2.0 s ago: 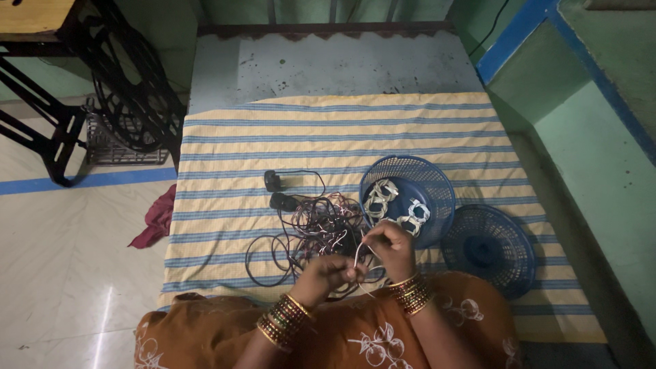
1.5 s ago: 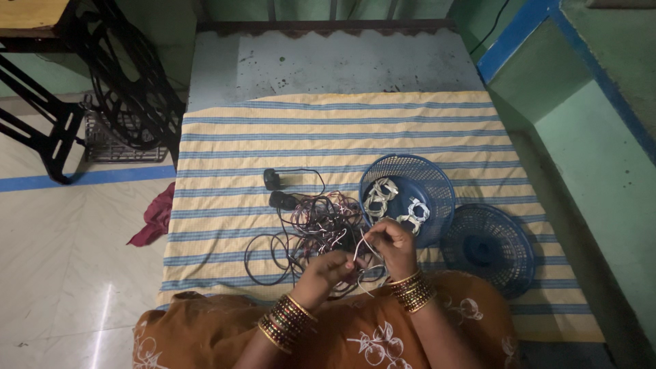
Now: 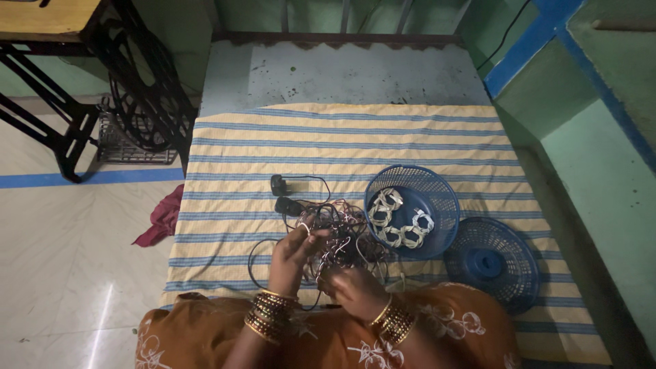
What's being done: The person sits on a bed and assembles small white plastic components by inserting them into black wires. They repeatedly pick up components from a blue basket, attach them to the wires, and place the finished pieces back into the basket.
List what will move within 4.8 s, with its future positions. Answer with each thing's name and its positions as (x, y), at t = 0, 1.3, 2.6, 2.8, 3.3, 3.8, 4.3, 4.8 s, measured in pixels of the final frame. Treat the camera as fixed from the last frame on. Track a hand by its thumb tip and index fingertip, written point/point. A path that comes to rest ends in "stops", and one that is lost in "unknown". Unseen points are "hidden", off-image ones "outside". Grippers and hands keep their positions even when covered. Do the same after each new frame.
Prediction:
white cable: (312, 246) (336, 252) (348, 250) (347, 252) (358, 266) (365, 275) (363, 272) (324, 241)
left hand: (312, 236)/(311, 216) (335, 248)/(342, 255) (338, 250)/(356, 270) (321, 243)/(354, 263) (362, 277)/(370, 268) (363, 289)/(378, 280) (364, 283)/(371, 289) (325, 241)/(340, 228)
right hand: (335, 286)/(332, 287) (350, 249)/(341, 247) (352, 260)/(356, 260) (344, 274)/(351, 274) (358, 257)/(361, 258) (365, 260)/(371, 261) (365, 261)/(368, 263) (339, 269)/(331, 268)

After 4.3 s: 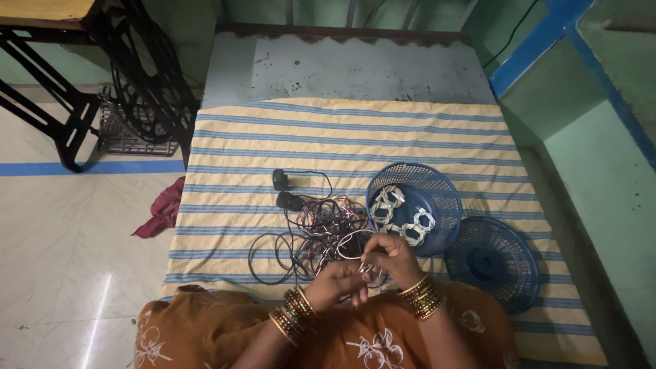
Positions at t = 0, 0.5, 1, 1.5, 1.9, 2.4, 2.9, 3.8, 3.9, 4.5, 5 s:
white cable: (364, 266) (326, 234) (331, 237) (357, 269) (303, 221) (350, 247) (349, 245) (316, 225) (312, 226) (359, 265) (289, 213)
left hand: (364, 277)/(371, 284) (328, 233)/(343, 222) (325, 243)/(338, 247) (350, 268)/(363, 284) (266, 221)/(307, 198) (332, 248)/(354, 257) (340, 249)/(352, 260) (304, 225)/(326, 216) (303, 224)/(324, 217) (353, 274)/(356, 282) (272, 212)/(285, 225)
right hand: (366, 256)/(369, 258) (340, 263)/(332, 262) (351, 266)/(356, 271) (365, 258)/(369, 260) (333, 271)/(331, 271) (364, 249)/(371, 252) (361, 254)/(368, 257) (342, 268)/(333, 267) (334, 279)/(336, 281) (364, 255)/(367, 258) (369, 241)/(366, 246)

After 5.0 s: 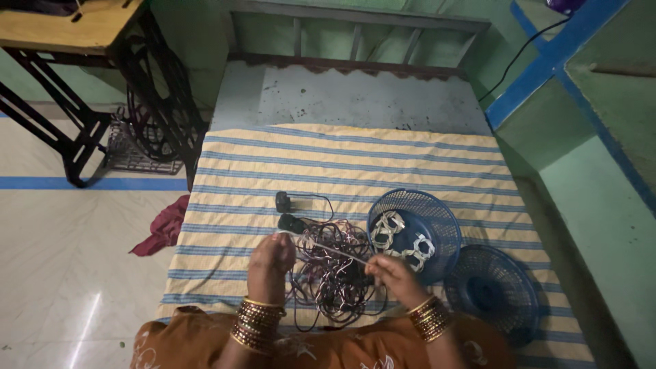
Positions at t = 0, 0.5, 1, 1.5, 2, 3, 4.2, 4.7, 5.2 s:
white cable: (292, 239) (335, 249) (353, 261) (351, 269) (338, 258) (365, 297) (360, 289) (359, 293) (315, 264)
left hand: (276, 237)/(288, 250) (323, 252)/(325, 270) (344, 262)/(349, 282) (339, 266)/(347, 269) (330, 259)/(328, 263) (371, 300)/(354, 302) (353, 287)/(345, 285) (349, 292)/(354, 283) (304, 247)/(308, 264)
right hand: (370, 269)/(367, 273) (371, 259)/(371, 259) (361, 273)/(354, 274) (362, 273)/(357, 271) (356, 273)/(351, 275) (462, 245)/(454, 251) (365, 280)/(369, 279) (366, 281)/(370, 281) (386, 268)/(383, 269)

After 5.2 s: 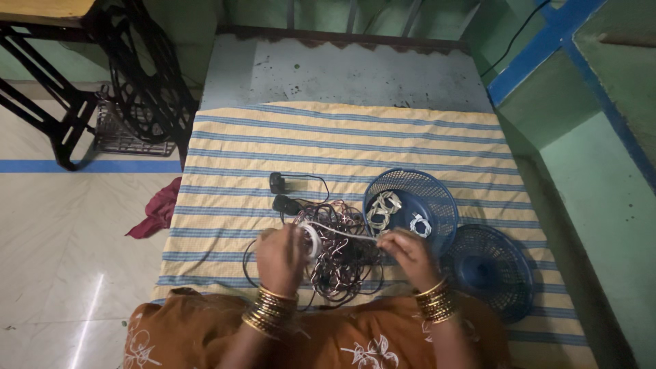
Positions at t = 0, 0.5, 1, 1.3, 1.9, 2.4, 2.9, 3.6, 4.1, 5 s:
white cable: (311, 240) (342, 256) (345, 252) (305, 232) (353, 274) (348, 258) (347, 252) (347, 256) (347, 265) (350, 257)
left hand: (298, 223)/(303, 240) (333, 245)/(327, 252) (339, 248)/(331, 250) (316, 235)/(307, 230) (346, 263)/(346, 263) (341, 249)/(332, 254) (339, 249)/(329, 252) (342, 266)/(343, 250) (348, 262)/(335, 257) (345, 251)/(334, 256)
right hand: (383, 244)/(380, 245) (361, 250)/(359, 246) (347, 270)/(346, 268) (390, 241)/(387, 240) (426, 226)/(425, 224) (363, 247)/(363, 246) (351, 264)/(348, 264) (408, 228)/(400, 229) (402, 226)/(396, 229) (358, 251)/(354, 250)

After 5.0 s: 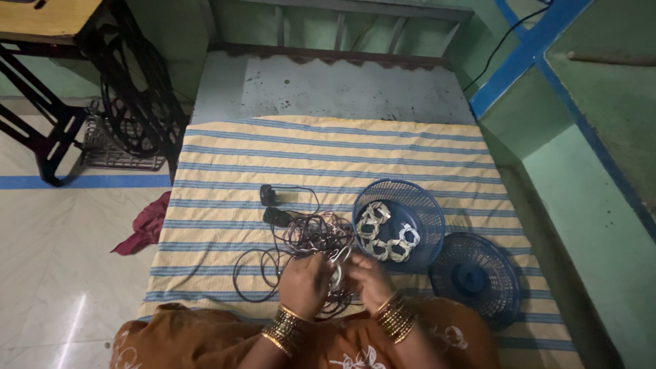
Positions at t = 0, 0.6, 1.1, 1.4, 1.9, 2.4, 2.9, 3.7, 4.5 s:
left hand: (331, 265)/(321, 270) (319, 254)/(315, 253) (328, 275)/(332, 259) (334, 267)/(326, 267) (336, 267)/(327, 271) (334, 264)/(327, 263) (329, 259)/(322, 255) (319, 265)/(335, 244) (336, 272)/(327, 267)
right hand: (344, 265)/(341, 264) (343, 264)/(340, 269) (372, 248)/(367, 254) (369, 247)/(364, 251) (350, 253)/(345, 255) (350, 263)/(345, 254) (350, 267)/(332, 272) (354, 260)/(353, 258) (364, 254)/(361, 255)

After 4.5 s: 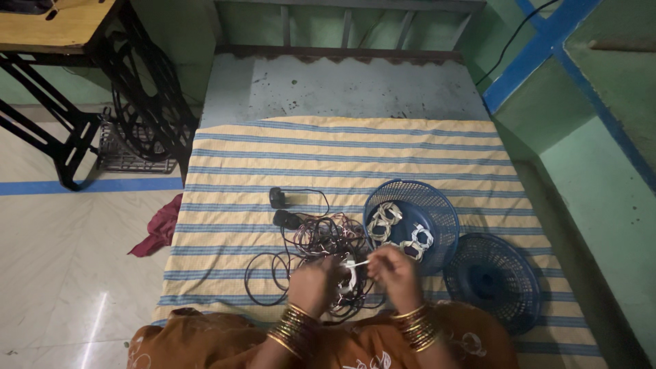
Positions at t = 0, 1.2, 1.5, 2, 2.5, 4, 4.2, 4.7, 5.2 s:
white cable: (346, 276) (340, 267) (340, 268) (347, 280) (344, 277) (348, 283) (347, 283) (355, 283) (354, 290)
left hand: (346, 275)/(336, 270) (324, 266)/(336, 268) (338, 264)/(338, 270) (338, 270)/(342, 259) (342, 267)/(333, 265) (347, 272)/(346, 263) (345, 274)/(342, 260) (348, 277)/(346, 268) (351, 279)/(345, 273)
right hand: (374, 256)/(371, 257) (348, 276)/(345, 268) (350, 281)/(342, 272) (355, 276)/(351, 278) (348, 284)/(350, 267) (355, 271)/(356, 269) (353, 281)/(357, 269) (366, 268)/(366, 269) (360, 271)/(358, 266)

